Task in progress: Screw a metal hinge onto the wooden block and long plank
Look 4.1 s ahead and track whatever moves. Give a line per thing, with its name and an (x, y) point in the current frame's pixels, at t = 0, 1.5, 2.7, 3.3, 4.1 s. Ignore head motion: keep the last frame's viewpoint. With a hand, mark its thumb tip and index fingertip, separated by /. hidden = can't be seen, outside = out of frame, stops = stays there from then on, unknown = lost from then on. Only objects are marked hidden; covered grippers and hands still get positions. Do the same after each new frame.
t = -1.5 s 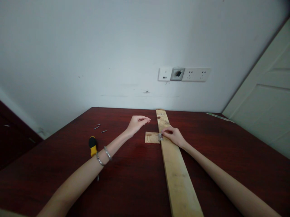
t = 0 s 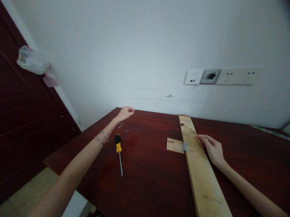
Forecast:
small silver screw: (121, 124) (138, 109) (185, 131) (188, 134) (190, 143)
left hand: (133, 113)/(135, 112) (136, 111)/(137, 112) (182, 135)/(182, 135) (185, 137)/(185, 138) (182, 134)/(183, 134)
right hand: (200, 137)/(196, 138) (198, 136)/(195, 138) (192, 132)/(189, 132) (188, 136)/(186, 135) (190, 142)/(190, 143)

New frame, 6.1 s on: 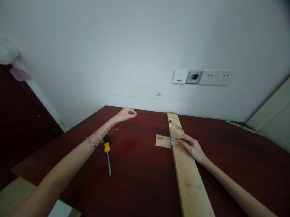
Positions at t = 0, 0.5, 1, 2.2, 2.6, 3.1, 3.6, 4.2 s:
small silver screw: (110, 125) (109, 125) hidden (169, 123) (172, 124) (172, 126) (176, 128) (172, 133)
left hand: (135, 116)/(136, 116) (108, 126)/(107, 126) unknown
right hand: (179, 140)/(177, 140) (179, 142)/(176, 141) (178, 142)/(176, 141) (177, 129)/(174, 129) (171, 127)/(168, 126) (170, 128)/(169, 128) (175, 129)/(174, 131) (172, 133)/(171, 134)

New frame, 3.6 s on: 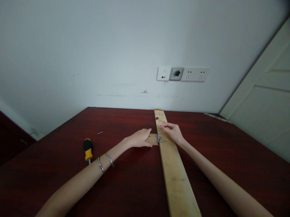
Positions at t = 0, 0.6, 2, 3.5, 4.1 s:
small silver screw: (160, 127) (157, 132) (157, 134) (157, 134) hidden
right hand: (161, 127)/(160, 128) (158, 130)/(157, 132) (157, 133)/(156, 134) (158, 135)/(156, 135) (162, 130)/(159, 129)

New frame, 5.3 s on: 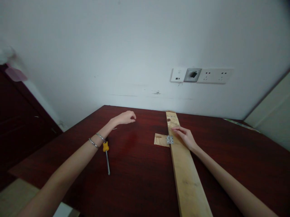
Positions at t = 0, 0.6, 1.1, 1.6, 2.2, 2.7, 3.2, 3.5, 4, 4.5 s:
small silver screw: (114, 129) (115, 129) (127, 124) (163, 120) (166, 126) (167, 126) (167, 126) (167, 127) (167, 127) (170, 127)
left hand: (134, 121)/(135, 121) (113, 130)/(113, 130) (125, 126)/(126, 126) (162, 124)/(161, 123) (165, 129)/(165, 129) (166, 129)/(166, 129) (167, 130)/(166, 129) (167, 130)/(166, 129) (167, 131)/(166, 131) (168, 135)/(169, 129)
right hand: (174, 130)/(172, 130) (175, 131)/(172, 131) (174, 131)/(172, 132) (174, 131)/(171, 132) (171, 127)/(169, 126) (168, 129)/(165, 127) (167, 128)/(166, 128) (167, 128)/(167, 129) (166, 129)/(167, 130) (171, 126)/(171, 128)

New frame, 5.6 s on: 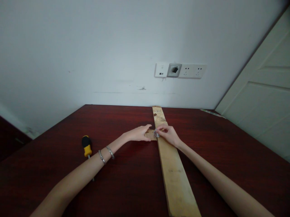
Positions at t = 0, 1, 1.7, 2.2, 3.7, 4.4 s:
left hand: (150, 142)/(152, 126) (150, 141)/(152, 126) (150, 141)/(152, 127) (150, 141)/(152, 128) (149, 141)/(152, 129) (133, 122)/(134, 118)
right hand: (157, 131)/(156, 131) (156, 133)/(155, 134) (156, 134)/(156, 136) (156, 135)/(156, 136) (164, 129)/(163, 128) (163, 129)/(162, 128)

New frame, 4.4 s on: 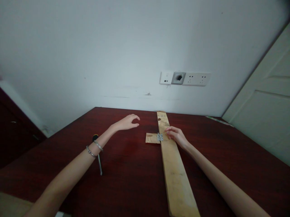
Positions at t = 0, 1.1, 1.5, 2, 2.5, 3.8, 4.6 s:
black and yellow screwdriver: (96, 143) (94, 152) (95, 151) (128, 127) (163, 110) stops
left hand: (139, 125)/(140, 121) (102, 138)/(97, 141) (104, 136)/(99, 139) (135, 111)/(133, 110) (163, 98)/(159, 93) (155, 146)/(155, 136) (155, 146)/(156, 135)
right hand: (167, 133)/(166, 132) (143, 140)/(144, 140) (144, 139)/(145, 140) (147, 122)/(147, 120) (160, 103)/(163, 99) (166, 108)/(167, 102) (166, 108)/(167, 102)

